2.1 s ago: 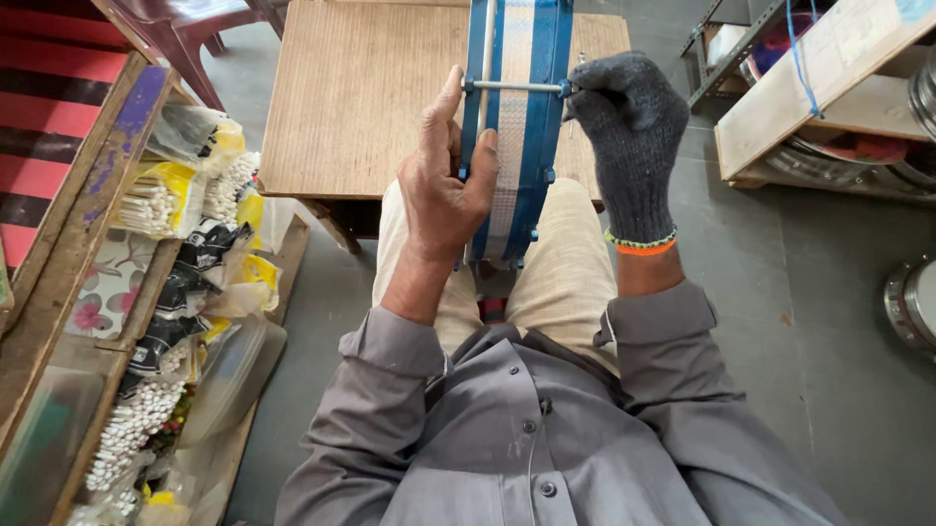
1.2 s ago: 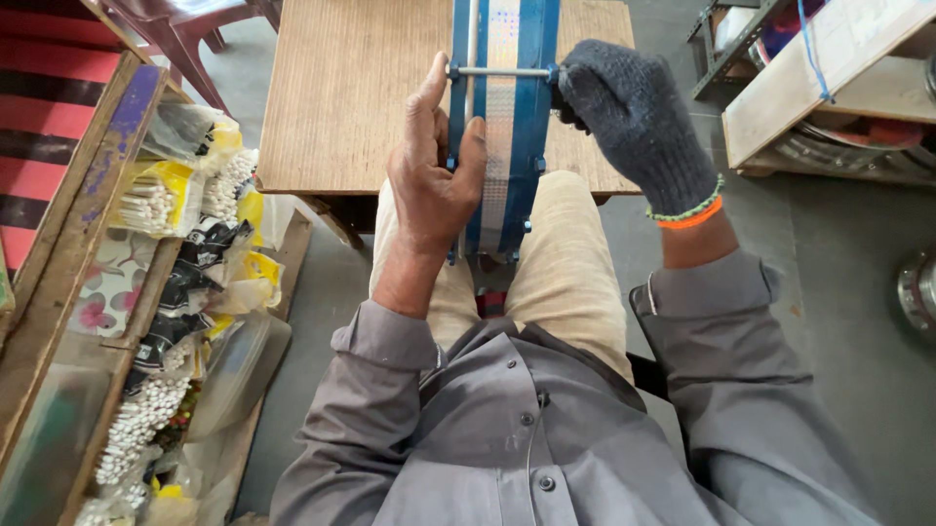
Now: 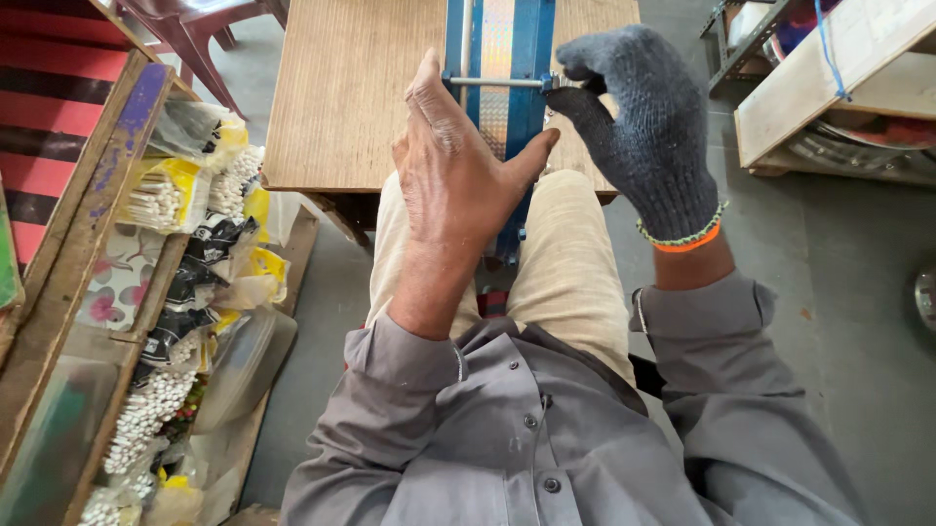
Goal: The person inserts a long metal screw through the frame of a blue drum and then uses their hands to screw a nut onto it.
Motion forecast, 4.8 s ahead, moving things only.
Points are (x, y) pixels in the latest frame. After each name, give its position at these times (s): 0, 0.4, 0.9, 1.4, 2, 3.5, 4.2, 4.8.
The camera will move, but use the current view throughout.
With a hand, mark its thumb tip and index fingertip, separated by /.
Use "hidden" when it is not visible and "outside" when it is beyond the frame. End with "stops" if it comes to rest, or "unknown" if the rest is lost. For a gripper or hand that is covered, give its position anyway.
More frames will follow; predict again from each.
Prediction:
blue drum: (499, 120) (496, 117) (497, 114) (501, 113) (518, 79) (524, 28) (515, 35) (515, 35)
long metal screw: (496, 82) (493, 78) (496, 73) (502, 53) hidden hidden hidden hidden
long metal screw: hidden hidden hidden hidden hidden hidden (530, 160) (402, 2)
small metal nut: (556, 83) (556, 75) (557, 64) (558, 54) hidden hidden hidden hidden
left hand: (552, 133)/(425, 49) (544, 124)/(431, 48) (546, 121)/(434, 45) (496, 110)/(437, 61) (481, 136)/(472, 124) (478, 170)/(459, 155) (500, 169)/(493, 139) (346, 10)/(345, 10)
right hand: (554, 95)/(570, 74) (552, 75)/(561, 71) (551, 87)/(561, 69) (575, 78)/(582, 58) (554, 137)/(553, 119) (608, 114)/(612, 117) (563, 168)/(569, 151) (553, 108)/(593, 39)

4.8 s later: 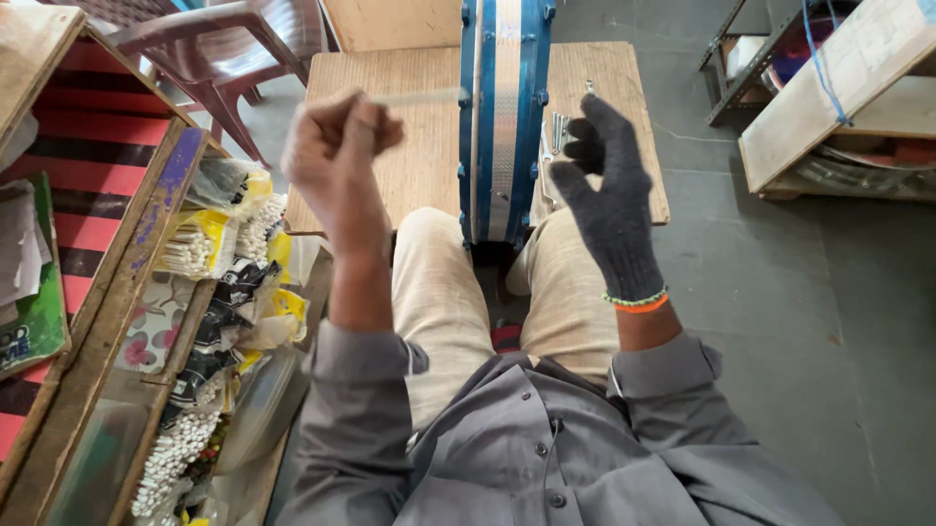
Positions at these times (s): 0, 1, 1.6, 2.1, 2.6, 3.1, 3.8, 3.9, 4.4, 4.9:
blue drum: (505, 114) (509, 113) (508, 110) (507, 110) (508, 107) (504, 107) (506, 85) (501, 63) (507, 18) outside
long metal screw: (414, 98) (460, 34) (504, 38) (505, 39) (507, 33) (500, 39) (500, 34) (494, 25) (489, 35) (480, 46)
left hand: (368, 108)/(367, 108) (413, 31)/(412, 39) (454, 25)/(449, 42) (454, 25)/(451, 40) (455, 25)/(451, 44) (455, 60)/(452, 37) (496, 78)/(445, 39) (517, 80)/(433, 19) (530, 88)/(441, 21) (527, 97)/(432, 24)
right hand: (548, 173)/(578, 115) (517, 194)/(523, 169) (513, 196)/(519, 172) (514, 195)/(518, 173) (514, 194)/(518, 173) (511, 195)/(515, 175) (507, 201)/(513, 179) (502, 200)/(508, 178) (550, 175)/(547, 156) (589, 146)/(591, 145)

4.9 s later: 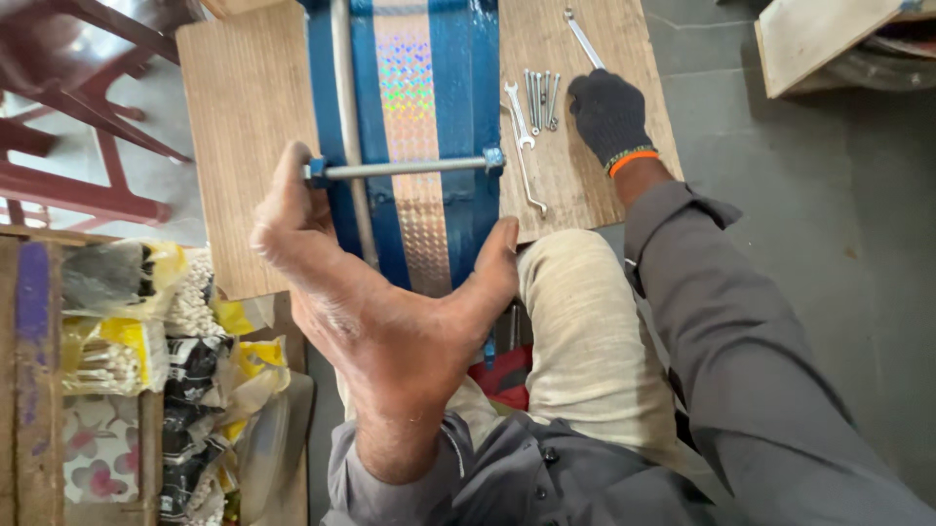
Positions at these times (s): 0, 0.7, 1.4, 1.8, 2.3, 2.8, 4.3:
blue drum: (412, 153) (441, 162) (440, 161) (441, 167) (436, 170) (433, 180) (417, 224)
long metal screw: hidden outside outside outside outside outside (395, 56)
long metal screw: (405, 167) (433, 142) (428, 143) (429, 143) (423, 147) (420, 161) (405, 209)
small metal nut: hidden outside outside outside outside outside (499, 46)
small metal nut: (579, 102) (587, 116) (525, 128) (525, 136) (528, 151) (520, 162) (497, 224)
left hand: (504, 227)/(298, 162) (539, 191)/(301, 117) (518, 186)/(337, 118) (525, 185)/(343, 118) (524, 190)/(337, 120) (524, 199)/(335, 134) (503, 235)/(322, 198)
right hand: (576, 98)/(577, 96) (596, 133)/(595, 117) (537, 135)/(547, 112) (529, 143)/(544, 119) (525, 174)/(542, 140) (509, 187)/(524, 155) (493, 243)/(513, 228)

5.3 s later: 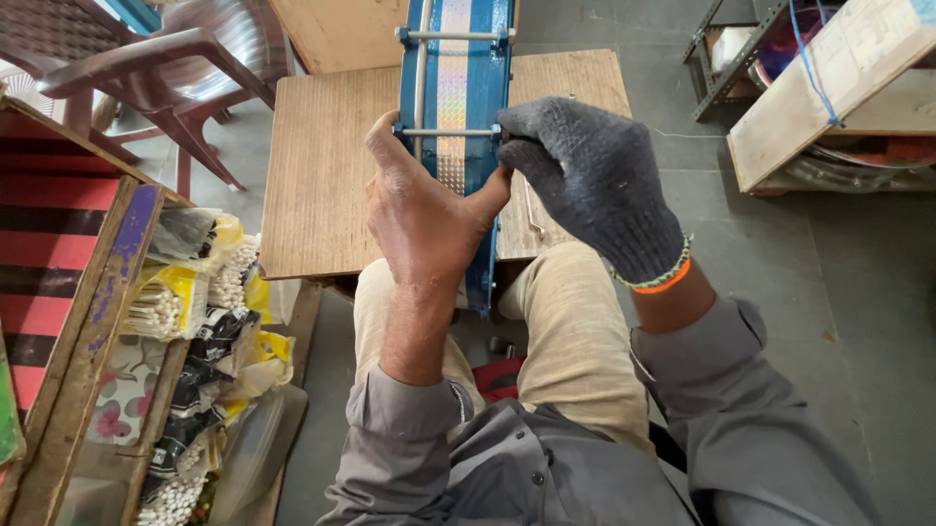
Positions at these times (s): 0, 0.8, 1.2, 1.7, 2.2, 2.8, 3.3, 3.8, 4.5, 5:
small metal nut: (503, 131) (503, 135) (504, 135) (505, 135) (504, 131) (501, 126) (537, 111) (509, 134) stops
right hand: (502, 151)/(509, 123) (500, 149)/(506, 125) (500, 152)/(508, 118) (500, 149)/(510, 124) (500, 147)/(511, 122) (498, 142)/(511, 117) (545, 113)/(539, 104) (508, 139)/(520, 125) stops

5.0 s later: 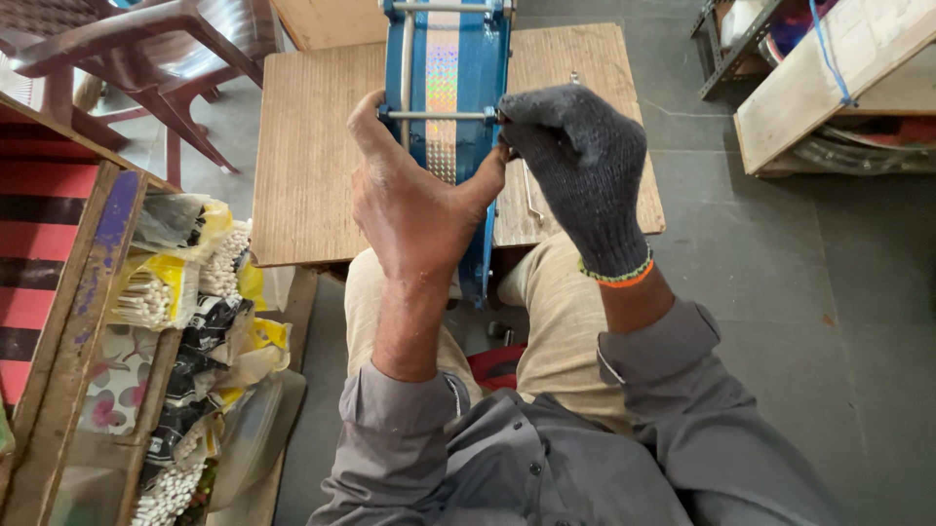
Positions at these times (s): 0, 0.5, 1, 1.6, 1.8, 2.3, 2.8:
blue drum: (445, 130) (446, 132) (444, 134) (443, 139) (444, 133) (457, 148) (467, 152)
long metal screw: (437, 115) (439, 116) (435, 119) (436, 129) (437, 119) (454, 98) (466, 89)
small metal nut: (502, 115) (500, 116) (496, 118) (497, 127) (497, 117) (514, 99) (524, 89)
left hand: (505, 146)/(386, 98) (502, 148)/(388, 96) (500, 149)/(385, 99) (502, 157)/(385, 105) (502, 153)/(386, 99) (438, 146)/(395, 86) (424, 152)/(401, 99)
right hand: (507, 125)/(514, 107) (501, 120)/(512, 101) (492, 136)/(500, 109) (494, 140)/(507, 128) (497, 136)/(510, 117) (512, 113)/(522, 94) (524, 99)/(540, 88)

